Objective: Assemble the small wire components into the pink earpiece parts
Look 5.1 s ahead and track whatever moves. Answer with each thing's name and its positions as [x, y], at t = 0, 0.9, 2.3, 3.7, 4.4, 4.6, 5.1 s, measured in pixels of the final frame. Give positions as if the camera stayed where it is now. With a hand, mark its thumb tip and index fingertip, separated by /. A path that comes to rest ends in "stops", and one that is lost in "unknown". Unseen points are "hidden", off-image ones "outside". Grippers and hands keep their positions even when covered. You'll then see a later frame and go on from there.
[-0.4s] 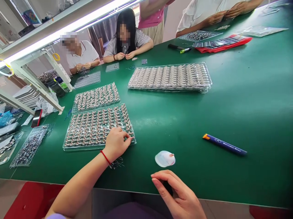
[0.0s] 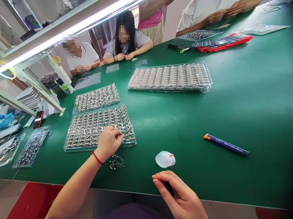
pale pink earpiece shell: [120, 135] [109, 154] [132, 185] [133, 187] [139, 193] [140, 194] [140, 197]
small wire component: hidden [115, 156] [138, 187] [142, 185] [144, 192] [146, 193] [147, 194]
left hand: [123, 136]/[123, 139] [109, 154]/[107, 158] [133, 188]/[132, 187] [135, 189]/[132, 185] [139, 194]/[139, 194] [139, 193]/[142, 196] [139, 191]/[143, 201]
right hand: [155, 181]/[154, 182] [122, 158]/[115, 158] [140, 188]/[141, 192] [157, 190]/[151, 193] [150, 194]/[144, 194] [149, 193]/[144, 194] [147, 194]/[146, 194]

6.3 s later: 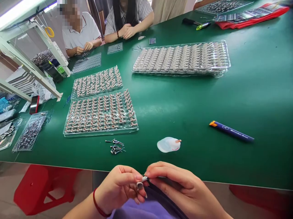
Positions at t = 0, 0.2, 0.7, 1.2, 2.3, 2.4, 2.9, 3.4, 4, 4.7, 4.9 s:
pale pink earpiece shell: [142, 181] [142, 182] [145, 184] [144, 179] [143, 180] [144, 181] [143, 179] [128, 164] [127, 161] stops
translucent glue bottle: [168, 144] [168, 144] [168, 144] [168, 144] [168, 144] [168, 144] [168, 144] [169, 146] [164, 174] [160, 178] [159, 177]
left hand: [143, 177]/[143, 185] [144, 178]/[143, 184] [148, 184]/[145, 187] [145, 182]/[145, 183] [139, 180]/[143, 180] [138, 180]/[144, 180] [137, 179]/[142, 178] [126, 165]/[129, 165] [124, 164]/[127, 162] stops
right hand: [152, 176]/[148, 182] [151, 178]/[146, 182] [150, 180]/[146, 183] [155, 178]/[152, 176] [148, 180]/[143, 181] [149, 181]/[144, 182] [152, 182]/[146, 177] [162, 150]/[168, 139] [157, 177]/[157, 164] [155, 182]/[154, 169] [155, 180]/[153, 168]

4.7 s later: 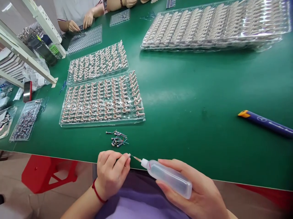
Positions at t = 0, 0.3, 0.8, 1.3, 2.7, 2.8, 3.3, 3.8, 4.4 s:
pale pink earpiece shell: [129, 156] [129, 155] [130, 159] [133, 177] [134, 175] [134, 175] [135, 177] [142, 176] [142, 166]
translucent glue bottle: [168, 177] [167, 177] [177, 159] [176, 144] stops
left hand: [126, 158]/[128, 156] [126, 158]/[128, 156] [126, 161]/[129, 158] [134, 176]/[134, 181] [136, 172]/[137, 179] [136, 171]/[137, 180] [138, 178]/[140, 181] [139, 182]/[142, 177] [134, 168]/[140, 172]
right hand: [160, 178]/[160, 165] [160, 177]/[159, 164] [170, 165]/[174, 151] [175, 158]/[200, 146] [142, 175]/[136, 178] [143, 176]/[136, 177] [146, 178]/[137, 177] [152, 184]/[143, 182] [157, 175]/[152, 173]

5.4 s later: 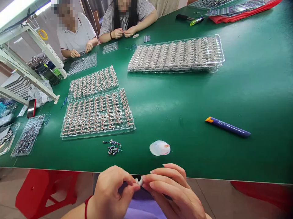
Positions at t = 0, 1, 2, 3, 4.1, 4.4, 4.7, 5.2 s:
pale pink earpiece shell: [139, 182] [143, 184] [143, 185] [142, 177] [119, 122] hidden hidden hidden
pale pink earpiece shell: hidden hidden hidden hidden hidden [116, 119] [106, 123] [107, 161]
bunch of small wire components: [114, 147] [114, 147] [114, 147] [114, 147] [114, 147] [114, 147] [114, 147] [115, 154]
left hand: [134, 183]/[133, 189] [139, 187]/[136, 193] [139, 188]/[139, 197] [139, 181]/[136, 181] [118, 121]/[117, 123] [117, 120]/[117, 124] [106, 124]/[107, 128] [105, 163]/[109, 163]
right hand: [154, 180]/[150, 187] [149, 174]/[148, 189] [144, 172]/[148, 188] [144, 178]/[142, 182] [149, 166]/[144, 165] [134, 158]/[128, 159] [125, 148]/[118, 149] [126, 151]/[124, 155]

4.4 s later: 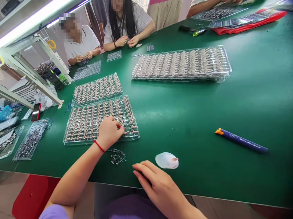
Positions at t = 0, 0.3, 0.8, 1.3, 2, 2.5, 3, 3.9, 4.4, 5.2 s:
pale pink earpiece shell: [120, 126] [110, 130] [111, 171] [110, 160] [122, 174] [133, 188] [133, 186] [132, 178] [131, 173] [132, 186]
bunch of small wire components: [118, 156] [118, 156] [120, 164] [120, 165] [120, 161] [128, 166] [130, 163] [130, 158] [121, 155] [121, 155]
small wire component: hidden hidden hidden hidden hidden hidden hidden [133, 163] [132, 174] [138, 190]
left hand: [121, 127]/[121, 131] [110, 131]/[111, 135] [108, 172]/[112, 173] [108, 162]/[112, 163] [119, 177]/[125, 180] [126, 187]/[132, 192] [129, 186]/[134, 191] [129, 167]/[136, 164] [133, 177]/[133, 169] [134, 190]/[132, 188]
right hand: [139, 170]/[133, 170] [130, 158]/[122, 158] [130, 161]/[128, 165] [132, 166]/[124, 164] [133, 163]/[122, 163] [135, 158]/[121, 154] [138, 162]/[136, 165] [139, 166]/[133, 160] [138, 174]/[137, 173] [143, 192]/[143, 197]

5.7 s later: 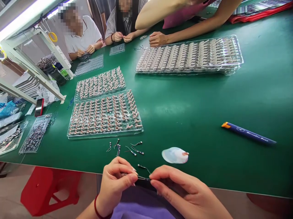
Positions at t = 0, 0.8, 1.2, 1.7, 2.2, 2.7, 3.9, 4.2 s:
pale pink earpiece shell: [135, 174] [126, 169] [127, 168] [140, 175] [131, 166] [131, 168] [135, 172] [138, 176]
small wire component: [144, 178] [139, 164] [145, 163] [156, 163] stops
small wire component: [144, 168] [143, 170] [142, 171] [144, 175] [147, 171] [146, 172] [146, 174] [147, 176]
left hand: [138, 178]/[135, 177] [130, 171]/[130, 168] [134, 173]/[132, 169] [141, 176]/[142, 173] [132, 168]/[134, 161] [135, 173]/[133, 166] [140, 178]/[137, 172] [144, 184]/[142, 174]
right hand: [151, 181]/[152, 186] [149, 169]/[139, 163] [148, 166]/[142, 166] [146, 179]/[146, 179] [158, 175]/[156, 176] [160, 176]/[154, 176] [164, 181]/[155, 181] [158, 177]/[151, 179]

